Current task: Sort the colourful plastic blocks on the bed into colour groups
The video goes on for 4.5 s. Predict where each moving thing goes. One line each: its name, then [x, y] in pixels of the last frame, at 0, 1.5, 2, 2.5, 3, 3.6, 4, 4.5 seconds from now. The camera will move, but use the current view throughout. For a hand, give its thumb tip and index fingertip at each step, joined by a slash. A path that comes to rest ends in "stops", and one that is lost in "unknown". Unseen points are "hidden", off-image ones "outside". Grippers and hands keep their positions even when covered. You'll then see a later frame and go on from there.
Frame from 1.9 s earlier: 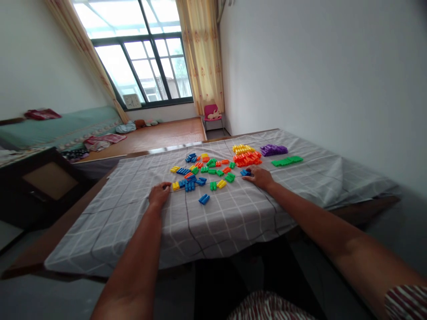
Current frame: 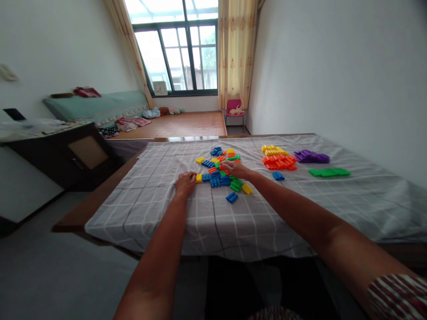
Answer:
blue plastic block: [216, 176] [294, 177] stops
blue plastic block: [225, 180] [225, 180] [225, 180] [225, 180] [226, 181] [278, 168] [270, 177] [271, 175]
right hand: [224, 165]/[221, 166] [290, 181]/[286, 172] [282, 179]/[276, 173] [283, 176]/[278, 169] [228, 180]/[228, 177] [274, 171]/[273, 168] [266, 182]/[265, 171] [269, 180]/[268, 171]

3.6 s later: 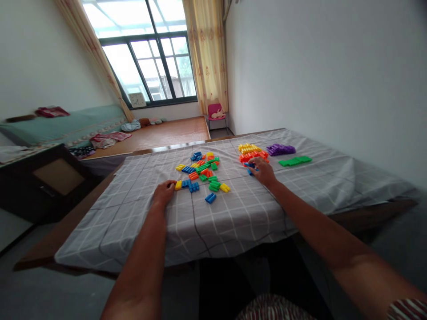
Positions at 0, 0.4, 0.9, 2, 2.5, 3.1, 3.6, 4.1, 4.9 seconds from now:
blue plastic block: [250, 164] [245, 174] stops
blue plastic block: [194, 187] [194, 187] [194, 187] hidden [258, 158] [278, 167] [269, 170] stops
right hand: [247, 168]/[246, 165] [242, 179]/[240, 169] [245, 176]/[244, 168] unknown

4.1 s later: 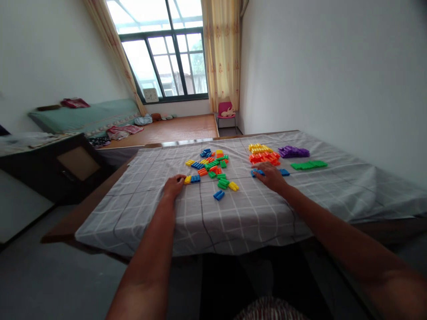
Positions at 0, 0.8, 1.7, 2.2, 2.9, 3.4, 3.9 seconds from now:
blue plastic block: [198, 165] [196, 166] [249, 160] [281, 169] hidden hidden hidden
right hand: [254, 173]/[251, 168] [194, 168]/[195, 162] [250, 165]/[247, 158] [286, 173]/[281, 168] [247, 161]/[240, 156] [203, 154]/[204, 148] [202, 163]/[203, 160]

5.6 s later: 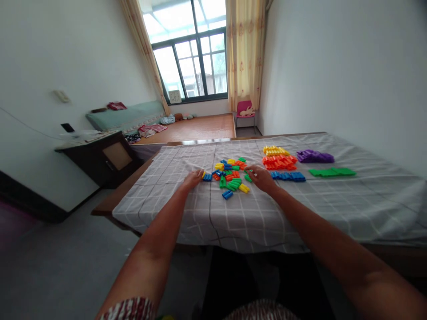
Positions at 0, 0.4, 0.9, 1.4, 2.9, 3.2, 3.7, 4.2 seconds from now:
blue plastic block: hidden hidden hidden hidden hidden [237, 168] [242, 162] [293, 156]
blue plastic block: [207, 177] [211, 179] [215, 181] stops
left hand: [204, 172]/[205, 173] [224, 172]/[224, 170] [208, 171]/[210, 171] [207, 174]/[210, 174] stops
right hand: [248, 172]/[245, 170] [257, 174]/[251, 172] [258, 175]/[253, 173] [257, 176]/[252, 175] [254, 177]/[250, 176] [233, 170]/[233, 168] [240, 167]/[239, 159] [290, 160]/[294, 154]

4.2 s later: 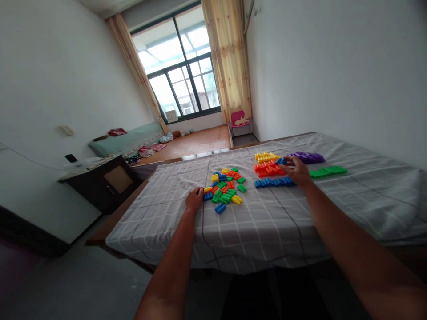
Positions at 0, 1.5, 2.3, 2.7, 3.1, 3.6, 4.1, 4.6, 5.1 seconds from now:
blue plastic block: [282, 161] [264, 180] [264, 180] [264, 180] hidden hidden hidden hidden hidden
blue plastic block: [220, 208] [220, 208] [275, 174] [272, 179] hidden hidden hidden hidden hidden
blue plastic block: [222, 177] [222, 177] [222, 177] [222, 177] [222, 177] [221, 174] [284, 167] [280, 177] hidden
right hand: [279, 165]/[283, 159] [227, 202]/[225, 197] [275, 176]/[274, 170] [273, 174]/[272, 171] [230, 182]/[226, 177] [219, 181]/[217, 175] [286, 172]/[282, 163] [284, 177]/[275, 167] [222, 182]/[219, 176]

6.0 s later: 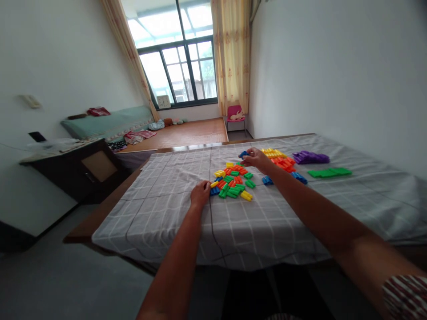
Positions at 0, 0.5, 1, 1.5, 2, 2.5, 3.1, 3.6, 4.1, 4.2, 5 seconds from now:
blue plastic block: [244, 155] [289, 164] hidden hidden hidden hidden hidden hidden hidden hidden hidden
blue plastic block: [214, 191] [214, 191] [214, 191] [213, 190] [214, 188] [281, 163] [295, 170] [292, 173] stops
green plastic block: hidden hidden hidden hidden hidden [237, 187] [237, 187] [237, 187] [233, 188] [232, 189] [316, 178]
right hand: [242, 157]/[243, 154] [288, 169]/[283, 161] [280, 174]/[275, 162] [214, 194]/[212, 189] [216, 196]/[212, 188] [280, 169]/[278, 160] [295, 175]/[294, 167] [295, 173]/[291, 163] [232, 195]/[230, 188] [235, 194]/[231, 186] [315, 183]/[320, 178]

